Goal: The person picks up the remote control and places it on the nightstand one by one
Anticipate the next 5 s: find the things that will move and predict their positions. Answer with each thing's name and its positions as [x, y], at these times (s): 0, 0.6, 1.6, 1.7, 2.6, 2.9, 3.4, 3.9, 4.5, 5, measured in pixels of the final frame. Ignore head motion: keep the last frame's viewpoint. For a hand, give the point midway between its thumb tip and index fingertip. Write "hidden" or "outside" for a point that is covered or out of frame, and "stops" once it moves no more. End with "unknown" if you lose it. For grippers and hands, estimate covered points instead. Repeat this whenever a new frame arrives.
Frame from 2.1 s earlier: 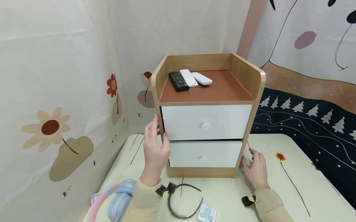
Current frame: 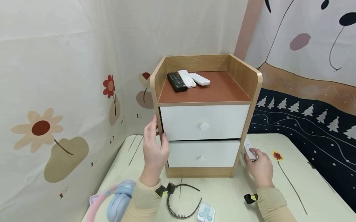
white remote control with red power button: [250, 149] [257, 125] [276, 74] [278, 72] [238, 76] [230, 80] [225, 87] [223, 88] [217, 80] [215, 78]
right hand: [244, 153] [251, 129] [272, 87] [273, 84] [238, 91] [230, 92] [223, 92] [220, 93] [217, 90] [212, 82]

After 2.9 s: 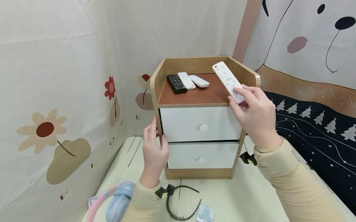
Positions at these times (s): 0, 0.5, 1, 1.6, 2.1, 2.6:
white remote control with red power button: [229, 82] [224, 88] [222, 90] [216, 82] [214, 80] [214, 80]
right hand: [229, 94] [222, 94] [219, 95] [216, 91] [211, 84] [210, 81]

